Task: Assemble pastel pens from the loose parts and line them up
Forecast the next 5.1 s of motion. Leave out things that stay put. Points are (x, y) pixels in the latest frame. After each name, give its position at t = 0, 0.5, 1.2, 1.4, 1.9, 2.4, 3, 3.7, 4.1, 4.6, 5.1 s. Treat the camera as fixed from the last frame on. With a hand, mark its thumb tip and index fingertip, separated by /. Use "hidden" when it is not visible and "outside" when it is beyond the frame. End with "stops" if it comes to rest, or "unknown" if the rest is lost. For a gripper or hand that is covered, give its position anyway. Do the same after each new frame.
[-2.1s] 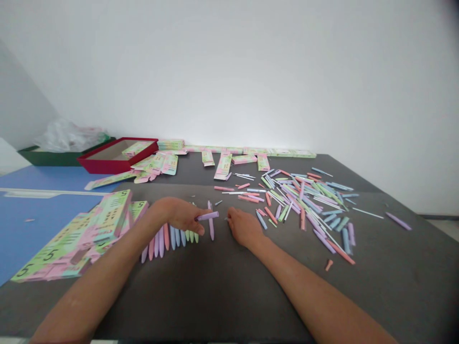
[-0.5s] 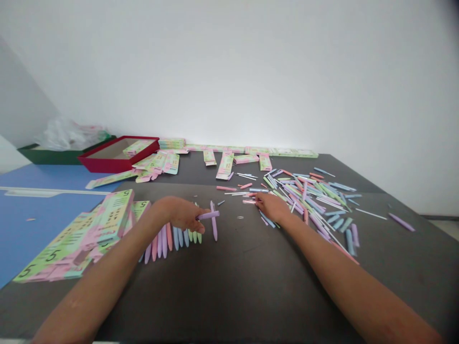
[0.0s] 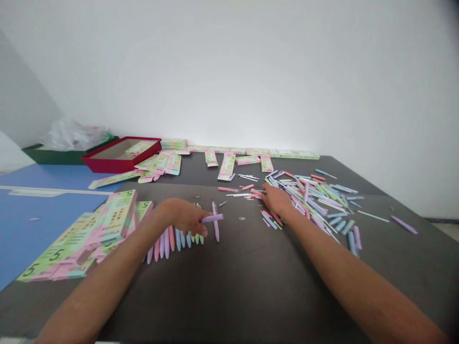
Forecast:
purple pen barrel: (212, 218) (214, 220) (214, 222) (215, 223) (215, 225) (216, 226) (216, 226) (218, 229) (220, 232) (220, 234) (221, 236)
thin purple plunger rod: hidden hidden hidden hidden (256, 228) (254, 228) (252, 228) (250, 228) (250, 228) (247, 229) (244, 228)
left hand: (204, 235)/(211, 223) (205, 237)/(207, 233) (206, 240)/(204, 240) (205, 240)/(204, 241) (204, 240)/(203, 244) (203, 242)/(202, 245) (205, 242)/(205, 245) (205, 246)/(207, 248) (208, 248)/(210, 247) (207, 249)/(211, 248) (206, 252)/(213, 249)
right hand: (260, 193)/(263, 193) (248, 198)/(247, 198) (249, 226)/(247, 223) (262, 218)/(256, 218) (261, 228)/(257, 226) (262, 227)/(259, 229) (260, 227)/(258, 230) (259, 228)/(256, 229) (258, 228)/(256, 229) (253, 231)/(250, 228) (245, 228)/(243, 229)

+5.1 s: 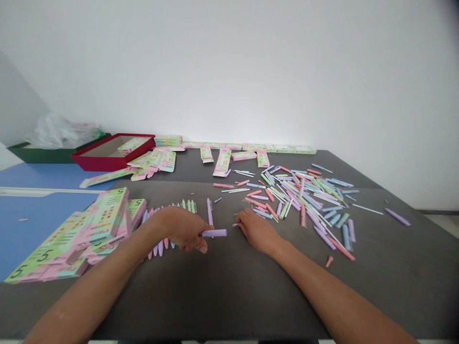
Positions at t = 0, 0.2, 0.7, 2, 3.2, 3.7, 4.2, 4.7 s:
purple pen barrel: (214, 233) (214, 233) (214, 226) (216, 231) (229, 218) (229, 220) (230, 228) (234, 222)
left hand: (199, 249)/(207, 246) (200, 249)/(205, 248) (201, 244)/(204, 245) (202, 248)/(207, 249) (228, 244)/(229, 221) (228, 245)/(224, 234) (224, 246)/(226, 235) (222, 245)/(228, 221)
right hand: (240, 224)/(239, 226) (241, 223)/(239, 224) (240, 224)/(237, 226) (237, 236)/(231, 225) (234, 214)/(234, 222) (231, 216)/(230, 220) (231, 233)/(226, 228) (237, 225)/(235, 220)

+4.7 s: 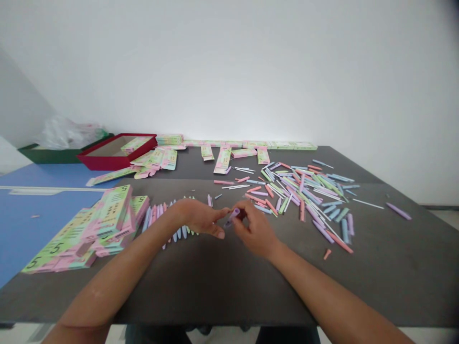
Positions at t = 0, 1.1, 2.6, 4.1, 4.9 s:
purple pen barrel: (232, 216) (242, 212) (228, 221) (220, 223) (219, 226)
right hand: (235, 219)/(233, 214) (245, 205)/(244, 203) (238, 208)/(227, 219) (247, 220)/(235, 214) (255, 212)/(244, 207)

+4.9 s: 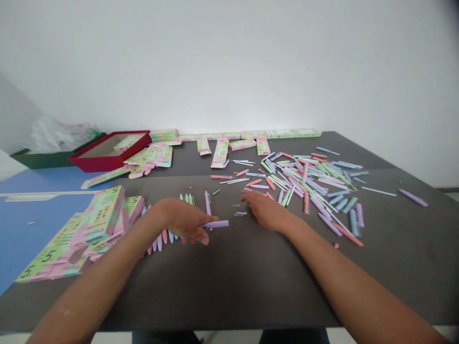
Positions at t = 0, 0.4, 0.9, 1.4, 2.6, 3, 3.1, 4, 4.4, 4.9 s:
purple pen barrel: (217, 225) (216, 227) (218, 228) (220, 229) (220, 232) (220, 234) (221, 235) (222, 240) (222, 242) (222, 244)
left hand: (206, 243)/(219, 224) (203, 244)/(216, 227) (203, 246)/(216, 231) (203, 247)/(216, 233) (204, 250)/(218, 230) (207, 252)/(217, 233) (207, 254)/(218, 233) (211, 260)/(217, 234) stops
right hand: (256, 206)/(243, 202) (270, 204)/(271, 207) (261, 203)/(257, 197) (259, 202)/(254, 199) (254, 215)/(252, 216) (253, 213)/(252, 215) (253, 218)/(251, 220) (250, 221)/(249, 222) stops

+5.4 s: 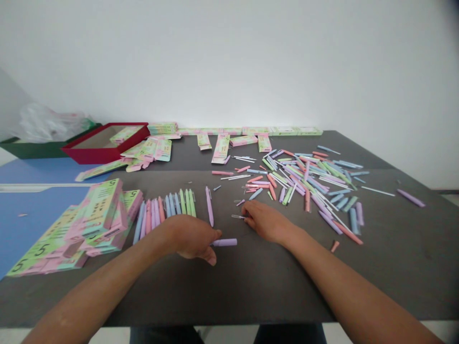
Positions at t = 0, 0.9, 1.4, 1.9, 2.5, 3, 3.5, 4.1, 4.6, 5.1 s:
purple pen barrel: (224, 243) (223, 239) (216, 223) (216, 222) (218, 224) (220, 223) (217, 223) (224, 214) (251, 194) (262, 197)
thin purple plunger rod: (242, 217) (238, 210) (236, 219) (234, 221) (233, 222) (236, 222) (233, 220) hidden hidden hidden
left hand: (213, 264)/(219, 235) (210, 259)/(219, 232) (204, 241)/(215, 227) (205, 241)/(214, 230) (206, 243)/(214, 235) (207, 243)/(216, 226) (205, 243)/(217, 226) (215, 235)/(215, 228) unknown
right hand: (247, 220)/(244, 217) (243, 214)/(240, 213) (242, 221)/(236, 217) (242, 221)/(233, 217) (237, 226)/(227, 221) (233, 231)/(223, 212) (237, 219)/(227, 216) (232, 215)/(229, 210) (263, 184)/(262, 183) (272, 182)/(274, 176)

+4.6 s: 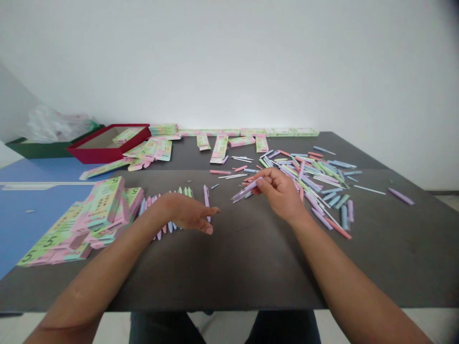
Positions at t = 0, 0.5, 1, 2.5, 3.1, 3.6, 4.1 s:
purple pen barrel: (245, 190) (256, 194) (259, 191) (253, 184) (224, 212) (221, 208) (218, 213)
right hand: (257, 181)/(256, 180) (266, 179)/(267, 174) (269, 179)/(271, 172) (257, 187)/(254, 184) (230, 211)/(223, 210) (233, 209)/(221, 206) (224, 212)/(223, 212)

